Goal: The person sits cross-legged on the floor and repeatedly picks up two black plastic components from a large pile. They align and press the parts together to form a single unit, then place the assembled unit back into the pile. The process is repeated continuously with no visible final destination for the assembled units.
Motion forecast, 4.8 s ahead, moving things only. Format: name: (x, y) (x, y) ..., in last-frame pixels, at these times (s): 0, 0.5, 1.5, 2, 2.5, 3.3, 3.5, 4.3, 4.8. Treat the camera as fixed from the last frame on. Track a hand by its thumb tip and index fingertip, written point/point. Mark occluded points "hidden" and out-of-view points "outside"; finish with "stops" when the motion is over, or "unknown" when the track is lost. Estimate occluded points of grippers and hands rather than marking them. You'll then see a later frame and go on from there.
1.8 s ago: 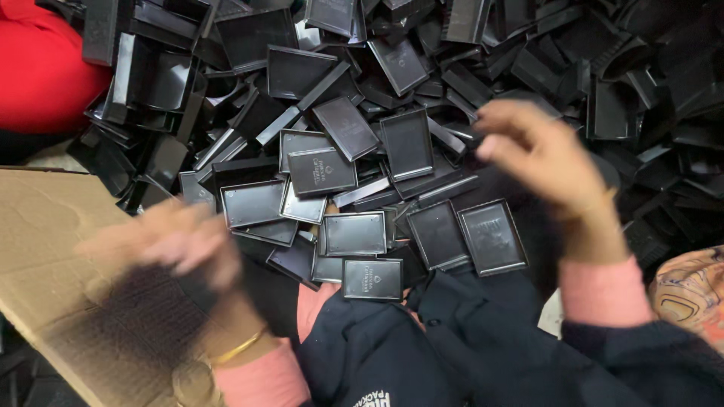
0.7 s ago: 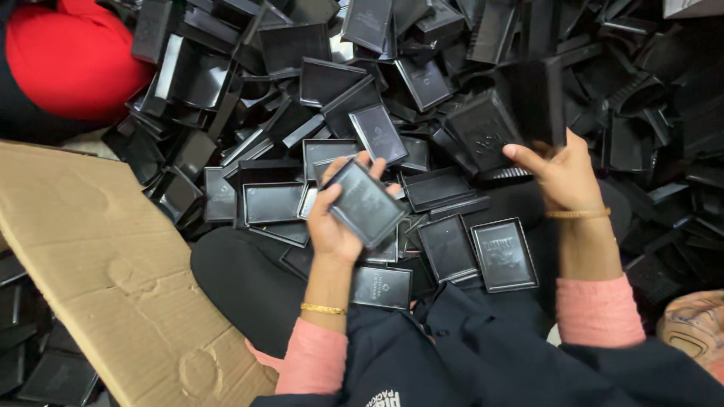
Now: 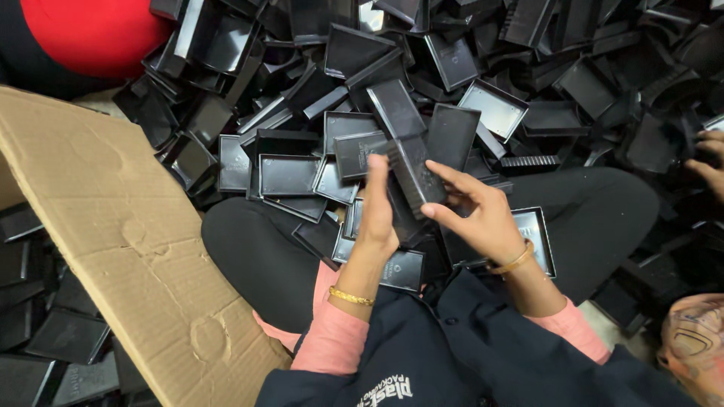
black plastic tray: (402, 209) (357, 184) (336, 154) (289, 217) hidden hidden hidden hidden hidden
ribbed black plastic cover: (416, 175) (385, 204) (346, 137) (299, 198) hidden hidden hidden hidden hidden
black plastic tray: hidden hidden hidden hidden (237, 162) (280, 182) (293, 190) (387, 169) (406, 182)
left hand: (373, 158)/(403, 151) (304, 158)/(346, 141) (339, 106)/(330, 93) (229, 193)/(229, 218) (282, 130)/(277, 114) (244, 178)/(261, 142) (231, 167)/(257, 136) (334, 140)/(369, 115) (376, 147)/(406, 124)
right hand: (430, 212)/(431, 166) (431, 154)/(470, 105) (378, 189)/(367, 145) (334, 222)/(336, 184) (406, 117)/(411, 84) (491, 136)/(506, 117) (488, 84)/(512, 60) (432, 202)/(446, 141) (425, 211)/(435, 153)

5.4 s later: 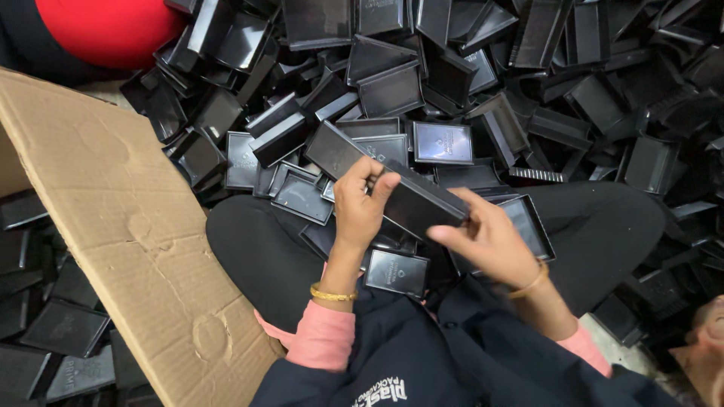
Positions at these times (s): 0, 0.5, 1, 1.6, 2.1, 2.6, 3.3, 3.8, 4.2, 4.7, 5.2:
black plastic tray: (318, 20) (318, 20) (331, 42) (387, 180) (403, 180) (407, 201) hidden hidden hidden hidden hidden
ribbed black plastic cover: (468, 179) (468, 179) (463, 160) (398, 178) (412, 177) (412, 195) hidden hidden hidden hidden hidden
ribbed black plastic cover: hidden hidden hidden (321, 8) (321, 8) (321, 8) (319, 10) (411, 151) (403, 173) (401, 190) (420, 191)
black plastic tray: hidden hidden hidden (490, 140) (490, 140) (490, 140) (480, 149) (488, 147) (438, 169) (481, 160) (412, 193)
left hand: (396, 172)/(382, 180) (56, 253)/(104, 234) (358, 94)/(351, 92) (372, 153)/(392, 131) (393, 165)/(408, 137) (381, 152)/(366, 170) (303, 12)/outside (372, 136)/(375, 102) (396, 161)/(400, 128) (380, 171)/(405, 135) (387, 153)/(419, 135)
right hand: (440, 224)/(433, 199) (439, 170)/(440, 117) (463, 188)/(466, 134) (411, 235)/(414, 174) (413, 223)/(426, 169) (420, 222)/(436, 199) (486, 160)/(501, 135) (501, 150)/(507, 132) (416, 212)/(454, 159) (483, 192)/(489, 140) (430, 227)/(437, 181)

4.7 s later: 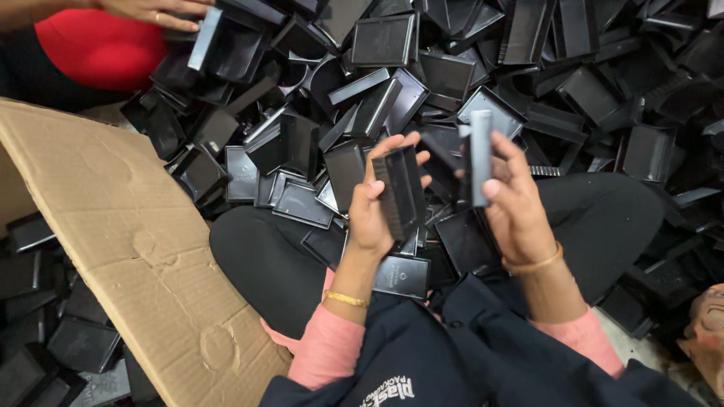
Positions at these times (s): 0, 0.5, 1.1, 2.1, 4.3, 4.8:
ribbed black plastic cover: (398, 192) (418, 193) (428, 198) hidden hidden hidden
black plastic tray: (475, 158) (409, 195) (421, 199) hidden hidden hidden
black plastic tray: hidden hidden hidden hidden (411, 216) (350, 188)
ribbed black plastic cover: (523, 232) (523, 232) (523, 232) (523, 232) (509, 238) (469, 230)
left hand: (376, 175)/(399, 138) (382, 157)/(413, 137) (403, 157)/(413, 149) (340, 158)/(327, 138) (405, 211)/(400, 182) (342, 182)/(326, 142)
right hand: (479, 190)/(483, 138) (429, 227)/(434, 182) (448, 221)/(435, 185) (487, 56)/(517, 2) (521, 225)/(524, 200) (452, 183)/(472, 165)

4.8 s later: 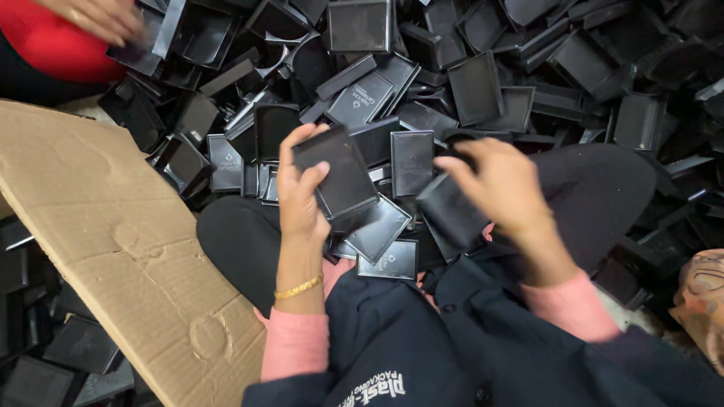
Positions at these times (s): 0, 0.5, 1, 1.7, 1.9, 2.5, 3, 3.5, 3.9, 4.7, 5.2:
black plastic tray: (336, 172) (385, 177) (389, 191) hidden hidden hidden hidden hidden hidden hidden hidden
ribbed black plastic cover: (455, 209) (409, 166) (390, 185) hidden hidden hidden hidden hidden hidden hidden hidden
black plastic tray: hidden hidden (374, 140) (374, 140) (375, 140) (382, 165) (411, 180) (164, 259) hidden hidden hidden
ribbed black plastic cover: hidden hidden hidden (442, 196) (445, 195) (411, 165) (419, 173) (165, 258) hidden hidden hidden
black plastic tray: hidden hidden hidden hidden hidden hidden hidden hidden hidden (352, 101) (297, 163)
left hand: (328, 167)/(309, 126) (349, 145)/(379, 123) (375, 148)/(351, 166) (364, 144)/(357, 116) (376, 135)/(381, 115) (353, 130)/(370, 111) (409, 142)/(408, 133) (127, 178)/(158, 181) (361, 95)/(348, 65) (368, 129)/(346, 109) (267, 152)/(274, 122)
right hand: (441, 163)/(461, 144) (398, 209)/(429, 130) (411, 224)/(414, 179) (429, 237)/(438, 178) (437, 227)/(446, 170) (406, 203)/(426, 137) (437, 189)/(413, 161) (429, 199)/(425, 145) (427, 244)/(386, 216) (458, 144)/(464, 122) (456, 168)/(458, 146)

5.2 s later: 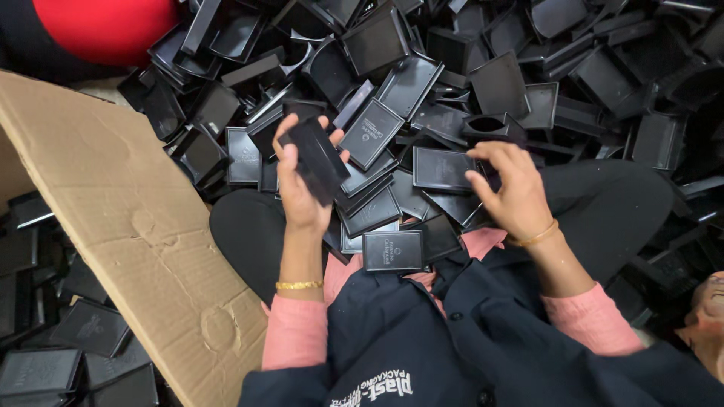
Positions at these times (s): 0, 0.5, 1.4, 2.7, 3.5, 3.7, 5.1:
black plastic tray: (315, 161) (369, 193) (386, 186) (336, 211) hidden hidden hidden
ribbed black plastic cover: hidden (440, 191) (399, 183) (339, 207) hidden hidden hidden
left hand: (286, 148)/(294, 119) (325, 163)/(356, 154) (386, 165)/(395, 136) (281, 184)/(293, 194) outside unknown
right hand: (471, 175)/(475, 154) (450, 218)/(457, 201) (407, 233)/(421, 165) (417, 221)/(407, 187) outside outside (471, 99)/(469, 65)

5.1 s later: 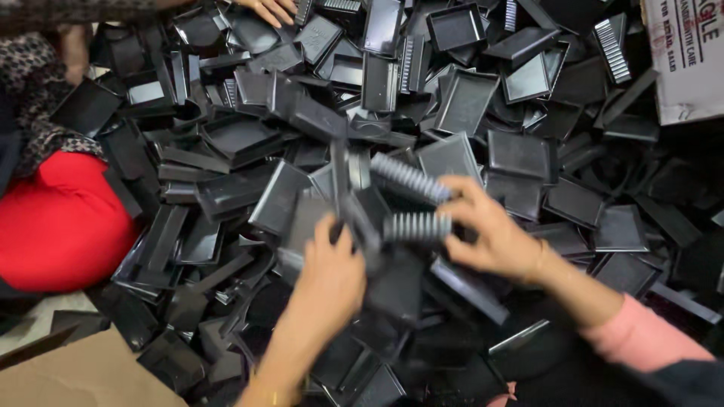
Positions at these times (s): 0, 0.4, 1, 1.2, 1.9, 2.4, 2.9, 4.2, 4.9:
bunch of black plastic parts: (396, 215) (406, 325) hidden hidden hidden hidden hidden hidden hidden
bunch of ribbed black plastic covers: hidden hidden (435, 86) (425, 81) (376, 320) hidden hidden hidden hidden
left hand: (354, 273)/(358, 252) outside/(324, 404) (430, 94)/(406, 35) (412, 91)/(395, 41) (358, 329)/(348, 291) (348, 337)/(350, 311) (469, 97)/(477, 84) (390, 330)/(382, 286) outside/(337, 345)
right hand: (449, 244)/(439, 218) (543, 396)/(489, 375) (431, 4)/outside (443, 34)/(459, 14) (495, 357)/(472, 333) (506, 50)/(511, 32) (574, 243)/(547, 227) (471, 303)/(474, 273) (457, 173)/(489, 132)

